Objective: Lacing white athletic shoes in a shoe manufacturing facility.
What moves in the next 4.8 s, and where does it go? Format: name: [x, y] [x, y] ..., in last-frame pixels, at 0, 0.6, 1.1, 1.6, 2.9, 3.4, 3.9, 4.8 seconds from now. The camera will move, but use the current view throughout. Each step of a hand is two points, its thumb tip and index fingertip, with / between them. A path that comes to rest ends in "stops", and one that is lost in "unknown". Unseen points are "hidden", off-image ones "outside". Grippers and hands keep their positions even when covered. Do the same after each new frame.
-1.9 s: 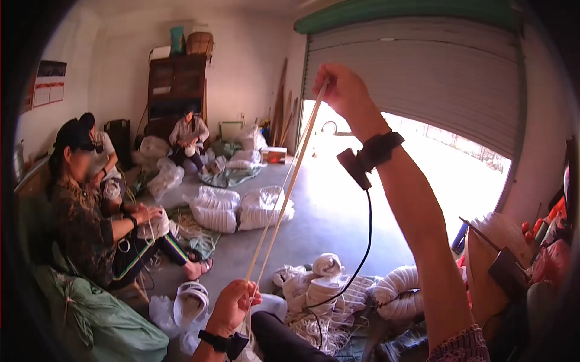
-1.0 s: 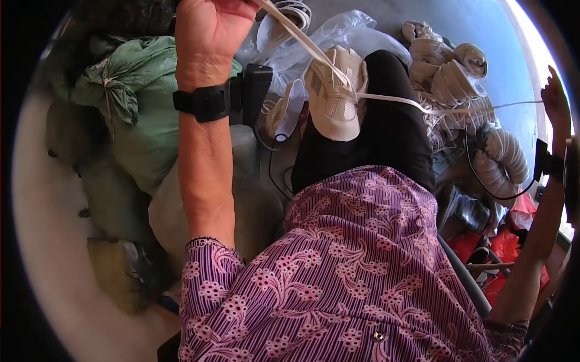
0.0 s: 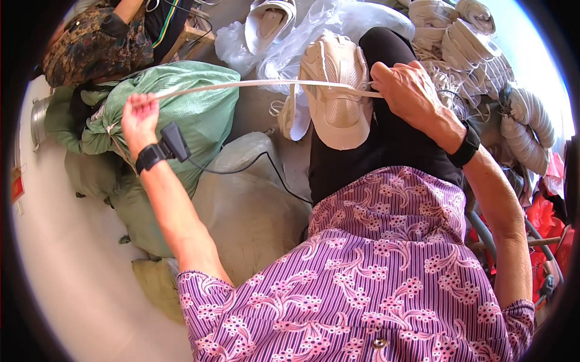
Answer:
white athletic shoe: [337, 91] [336, 94] [335, 91] [331, 90] [324, 89] [327, 91] [324, 93] [324, 85]
flat white shoelace: [332, 85] [329, 87] [325, 81] [317, 76] [329, 87] [333, 87] [332, 87] [325, 75]
left hand: [127, 101]/[130, 98] [139, 99]/[152, 98] [290, 54]/[299, 72] [254, 83]/[265, 94] [313, 83]/[310, 91] [314, 78]/[316, 91] [313, 81]/[320, 91] [276, 74]/[286, 78]
right hand: [381, 84]/[383, 82] [374, 88]/[377, 89] [360, 78]/[354, 63] [343, 64]/[338, 65] [341, 78]/[338, 78] [330, 56]/[324, 53] [327, 63]/[328, 63] [359, 48]/[358, 47]

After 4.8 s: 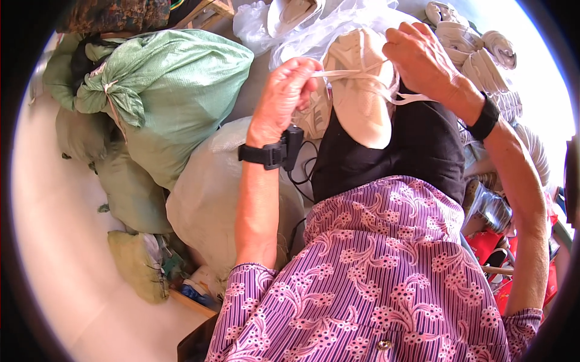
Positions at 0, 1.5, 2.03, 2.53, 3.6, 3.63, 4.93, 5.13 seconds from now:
white athletic shoe: [362, 88] [362, 88] [362, 88] [365, 87] [371, 93] [372, 93] [367, 96] [362, 97]
flat white shoelace: [359, 76] [355, 86] [359, 84] [363, 89] [367, 94] [366, 94] [379, 92] [377, 94]
left hand: [313, 64]/[321, 69] [311, 62]/[309, 59] [301, 51]/[312, 43] [340, 68]/[342, 60] [350, 51]/[347, 41] [350, 50]/[347, 40] [378, 88]/[375, 96] [369, 92]/[368, 96]
right hand: [396, 59]/[395, 57] [432, 60]/[432, 59] [383, 61]/[383, 60] [457, 53]/[459, 53] [387, 93]/[389, 90] [388, 93]/[389, 90] [387, 96]/[382, 80] [386, 100]/[383, 85]

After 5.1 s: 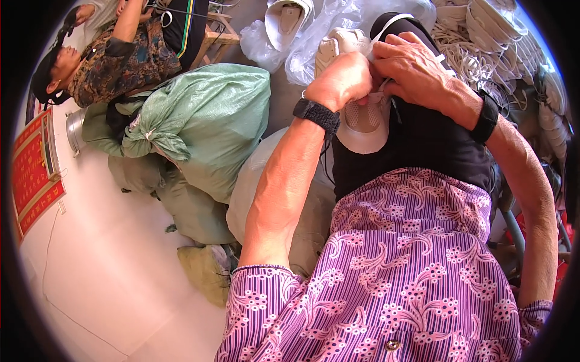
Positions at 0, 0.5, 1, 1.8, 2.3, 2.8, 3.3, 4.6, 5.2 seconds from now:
white athletic shoe: [358, 96] [352, 90] [351, 87] [352, 86] [354, 88] [354, 88] [359, 97] [356, 92] [356, 92]
flat white shoelace: [379, 85] [370, 52] [365, 51] [379, 82] [389, 73] [380, 59] [361, 93] [360, 79] [352, 83]
left hand: [371, 85]/[374, 89] [365, 79]/[361, 77] [361, 71]/[359, 70] [371, 87]/[367, 85] [375, 78]/[373, 82] [336, 40]/[326, 38] [353, 46]/[340, 41] [288, 61]/[301, 62] [140, 142]/[144, 134]
right hand: [389, 89]/[379, 75] [390, 86]/[386, 73] [380, 78]/[380, 72] outside/[375, 4] unknown

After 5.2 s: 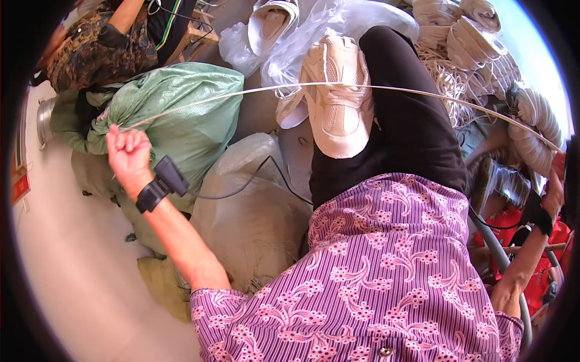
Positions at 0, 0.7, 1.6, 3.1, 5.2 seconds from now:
left hand: [106, 133]/[112, 125] [72, 206]/[73, 204] [243, 90]/[247, 89] [317, 80]/[321, 87] [311, 77]/[310, 66]
right hand: [562, 163]/[560, 151] [386, 79]/[390, 79] [378, 91]/[382, 93] [351, 61]/[355, 60] unknown

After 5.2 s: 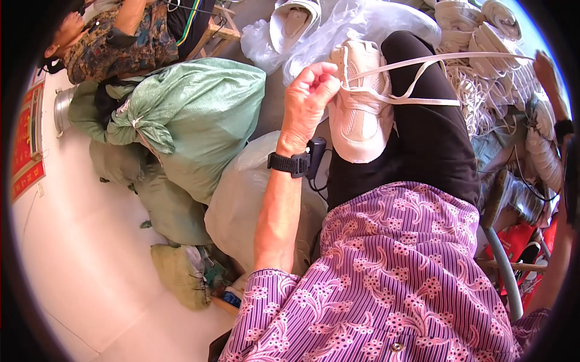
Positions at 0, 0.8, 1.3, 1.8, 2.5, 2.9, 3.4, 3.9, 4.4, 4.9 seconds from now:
flat white shoelace: [364, 91] [366, 91] [364, 91] [367, 91] [383, 71] [379, 80] [368, 86] [363, 87] [366, 84] [368, 82]
left hand: [333, 80]/[332, 70] [342, 81]/[339, 79] [341, 89]/[339, 84] [352, 81]/[348, 80] [377, 89]/[379, 91] [376, 91]/[377, 89] [362, 79]/[365, 80] [347, 80]/[355, 78] [356, 82]/[360, 80] [365, 84]/[363, 80]

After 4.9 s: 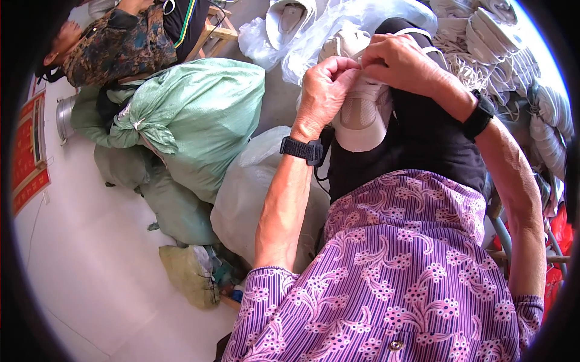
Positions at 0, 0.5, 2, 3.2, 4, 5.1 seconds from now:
flat white shoelace: [362, 71] [372, 79] hidden [370, 69] [356, 76] [362, 79]
left hand: [359, 72]/[358, 69] [360, 81]/[362, 71] [349, 36]/[336, 35] [356, 38]/[358, 42] [305, 47]/[321, 49] [344, 69]/[344, 70]
right hand: [371, 67]/[371, 64] [375, 44]/[370, 44] unknown

